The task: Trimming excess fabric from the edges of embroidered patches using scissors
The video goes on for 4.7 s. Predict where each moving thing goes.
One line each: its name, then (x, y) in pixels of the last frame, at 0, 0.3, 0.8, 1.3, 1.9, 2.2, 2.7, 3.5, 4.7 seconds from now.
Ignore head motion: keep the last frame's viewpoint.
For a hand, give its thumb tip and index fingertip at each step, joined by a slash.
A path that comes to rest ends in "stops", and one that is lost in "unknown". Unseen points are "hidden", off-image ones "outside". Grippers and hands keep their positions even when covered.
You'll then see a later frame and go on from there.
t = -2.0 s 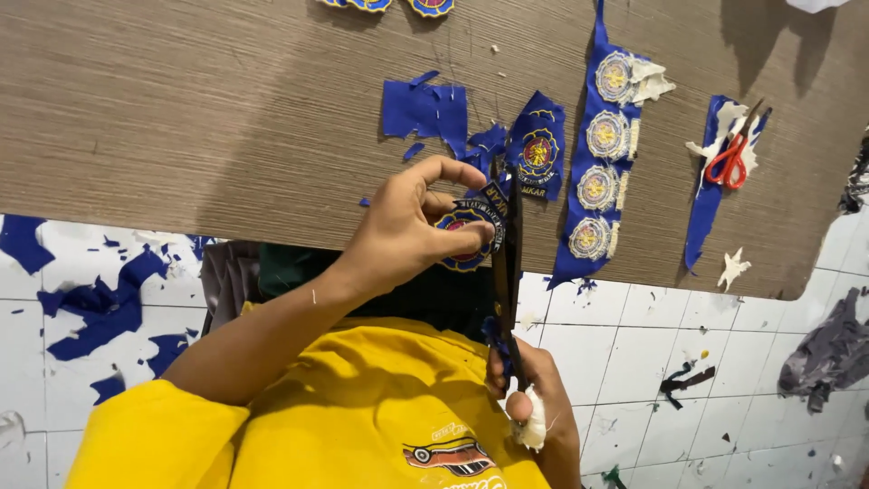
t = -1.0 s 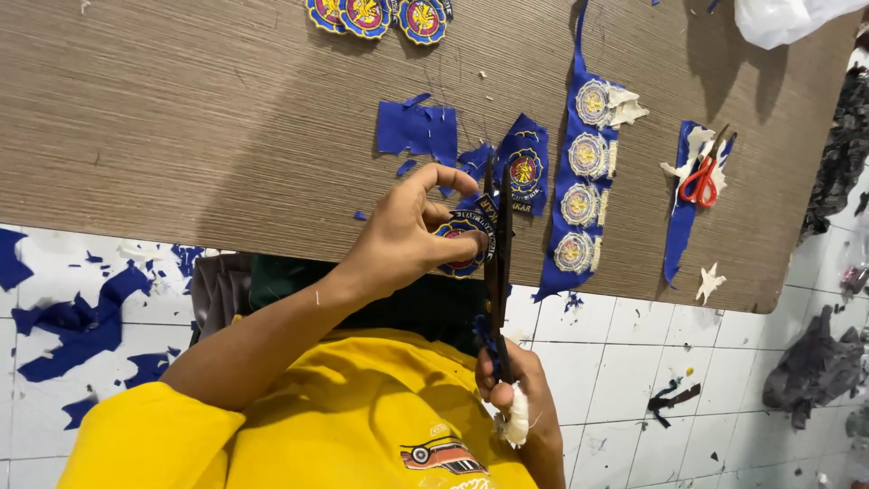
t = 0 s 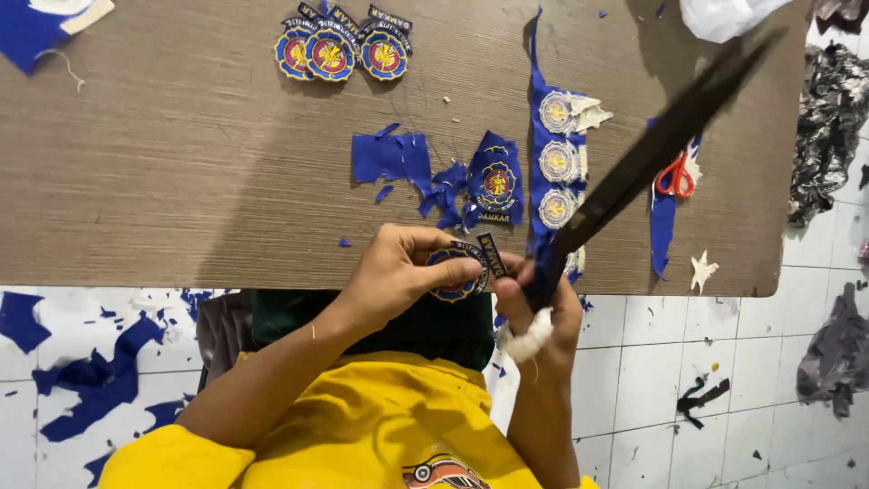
large black tailor scissors: (618, 183) (690, 162) (650, 160) (649, 155) (665, 194) (637, 249) (547, 278) (650, 208) (620, 216)
trimmed embroidered DAMKAR patch: (459, 269) (453, 266) (484, 254) (475, 251) (421, 174) (355, 104) stops
embroidered patch with excess blue fabric: (496, 183) (496, 183) (496, 183) (496, 183) (496, 183) (496, 183) (499, 179) (504, 229) (513, 173)
left hand: (478, 266)/(474, 252) (469, 264)/(463, 252) (441, 317)/(439, 319) (473, 267)/(474, 251) (424, 181)/(422, 187) (363, 45)/(317, 38) (490, 175)/(481, 162) (489, 226)/(523, 185) (492, 181)/(489, 180)
right hand: (493, 276)/(510, 276) (542, 248)/(564, 262) (515, 251)/(543, 261) (512, 236)/(530, 249) (583, 258)/(562, 258) (570, 317)/(544, 291) (495, 340)/(503, 352) (540, 240)/(545, 254) (556, 306)/(530, 300)

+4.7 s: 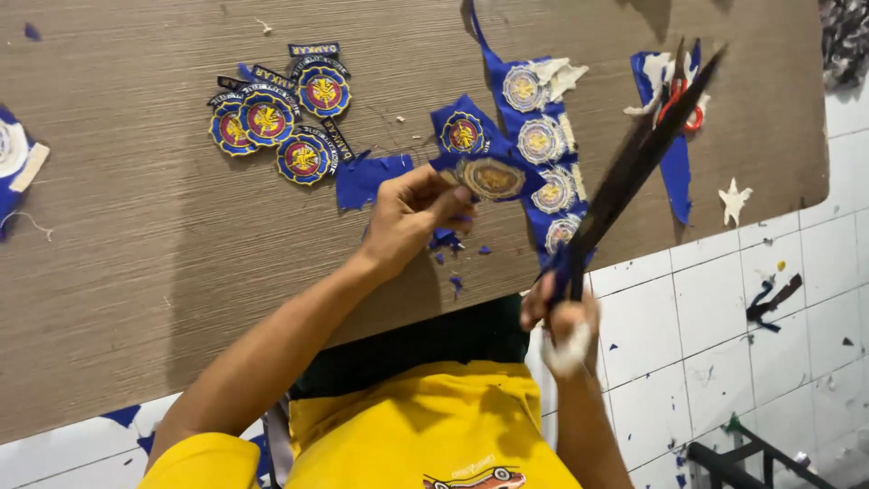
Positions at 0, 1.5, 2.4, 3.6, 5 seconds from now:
large black tailor scissors: (618, 190) (509, 277) (503, 271) (518, 285) (522, 287)
embroidered patch with excess blue fabric: (489, 178) (494, 191) (477, 198) (496, 204) (494, 214)
left hand: (469, 193)/(466, 192) (479, 219)/(468, 201) (479, 220)/(473, 209) (478, 220)/(477, 223) (479, 227)/(475, 242)
right hand: (570, 304)/(543, 298) (523, 367)/(518, 360) (507, 364)/(509, 361) (537, 391)/(524, 377) (565, 390)/(514, 384)

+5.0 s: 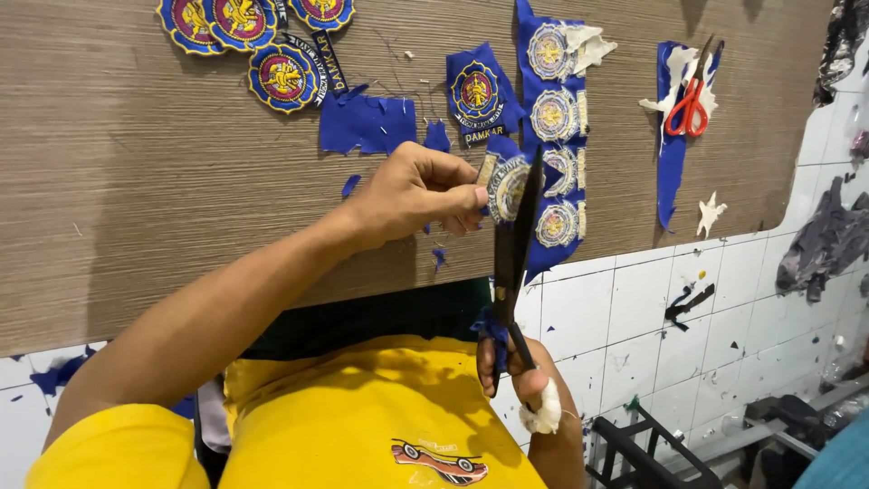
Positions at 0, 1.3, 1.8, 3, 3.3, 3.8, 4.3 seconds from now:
large black tailor scissors: (511, 269) (565, 273) (511, 288) (514, 279) (512, 279) (510, 277) (511, 269)
embroidered patch with excess blue fabric: (508, 186) (520, 154) (509, 171) (521, 193) (517, 193) (517, 191) (510, 185)
left hand: (487, 198)/(477, 214) (488, 184)/(480, 199) (489, 191)/(474, 210) (494, 210)/(466, 233) (495, 211)/(468, 231) (493, 210)/(467, 228) (492, 221)/(478, 232)
right hand: (544, 382)/(483, 366) (550, 388)/(512, 335) (540, 401)/(506, 377) (535, 401)/(521, 377) (525, 404)/(519, 375) (518, 394)/(515, 371) (523, 393)/(487, 366)

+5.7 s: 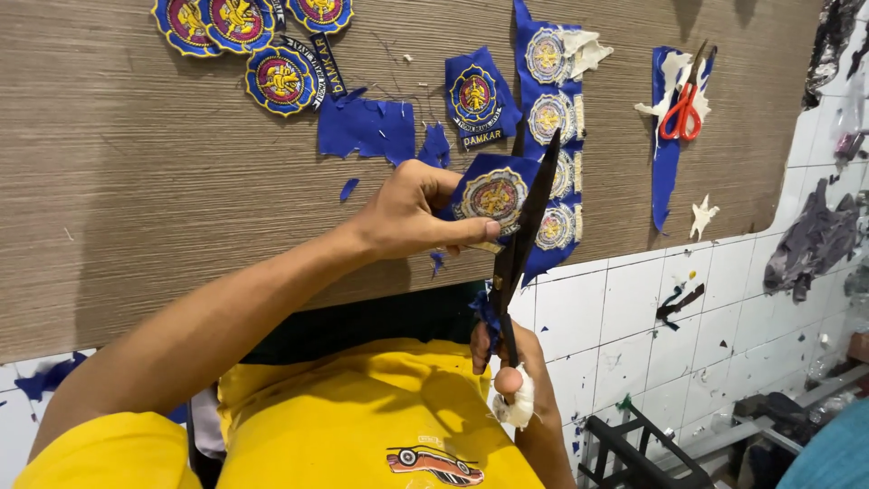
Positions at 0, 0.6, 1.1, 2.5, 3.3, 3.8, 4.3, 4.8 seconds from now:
large black tailor scissors: (513, 261) (513, 259) (507, 255) (505, 256) (508, 252) (509, 249) (511, 236) (508, 283)
embroidered patch with excess blue fabric: (492, 200) (490, 201) (482, 216) (473, 218) (469, 223) (478, 222) (471, 192) (473, 180)
left hand: (495, 233)/(484, 231) (492, 232)/(482, 232) (495, 228)/(477, 227) (491, 213)/(480, 220) (493, 218)/(468, 229) (494, 217)/(481, 223) (489, 211)/(487, 199) (485, 200)/(488, 185)
right hand: (515, 383)/(485, 353) (510, 379)/(496, 353) (509, 372)/(481, 344) (507, 376)/(482, 347) (523, 374)/(485, 339) (513, 359)/(485, 334) (496, 338)/(484, 327) (536, 389)/(501, 364)

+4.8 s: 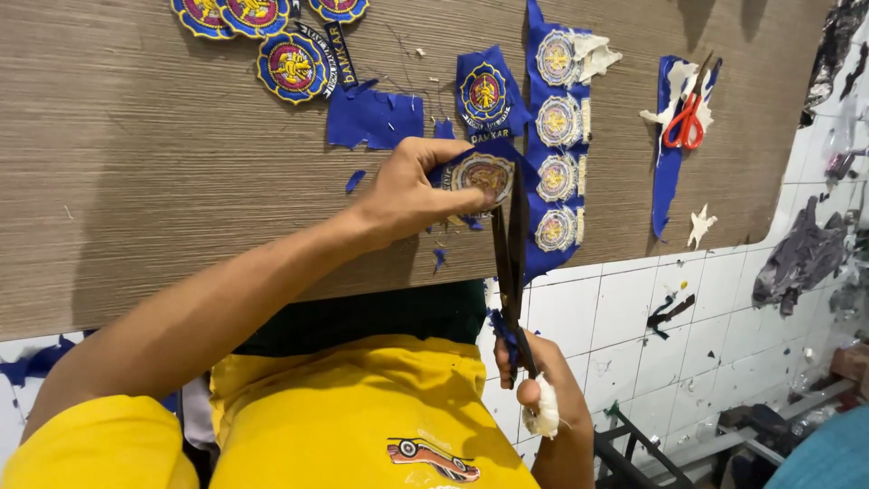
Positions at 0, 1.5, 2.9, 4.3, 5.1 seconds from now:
large black tailor scissors: (511, 283) (513, 263) (514, 251) stops
embroidered patch with excess blue fabric: (482, 178) (480, 186) (481, 206) (482, 208) (478, 201)
left hand: (493, 198)/(497, 184) (494, 209)/(488, 160) (499, 215)/(492, 205) (501, 217)/(509, 203) (496, 213)/(498, 200)
right hand: (536, 389)/(500, 364) (536, 376)/(503, 355) (531, 367)/(488, 344) (522, 362)/(484, 337) (514, 364)/(490, 338)

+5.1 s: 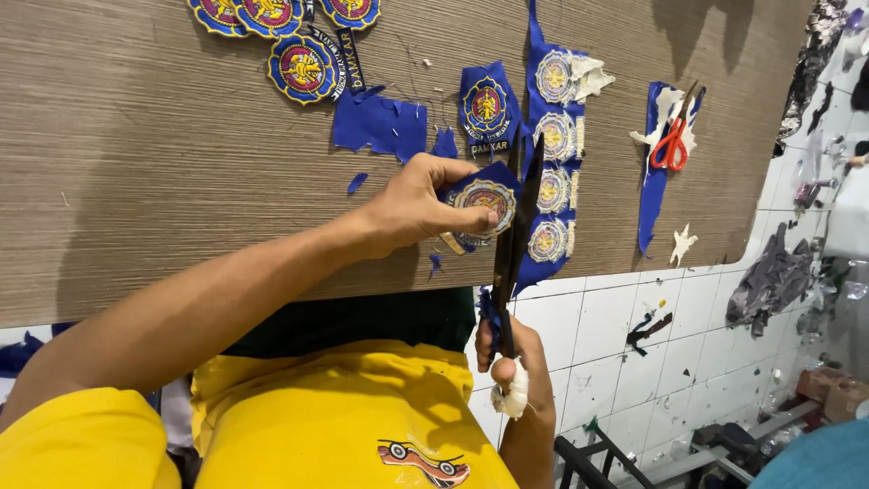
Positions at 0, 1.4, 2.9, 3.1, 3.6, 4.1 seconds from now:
embroidered patch with excess blue fabric: (481, 208) (469, 219) (464, 224) (458, 224) (462, 221) (475, 228)
left hand: (497, 220)/(499, 208) (470, 235)/(466, 235) (480, 221)/(433, 212) (468, 225)/(431, 218) (487, 221)/(456, 231) (499, 223)/(489, 236)
right hand: (509, 368)/(484, 344) (506, 384)/(488, 362) (505, 378)/(486, 354) (501, 382)/(487, 359) (506, 373)/(477, 341) (506, 373)/(472, 338)

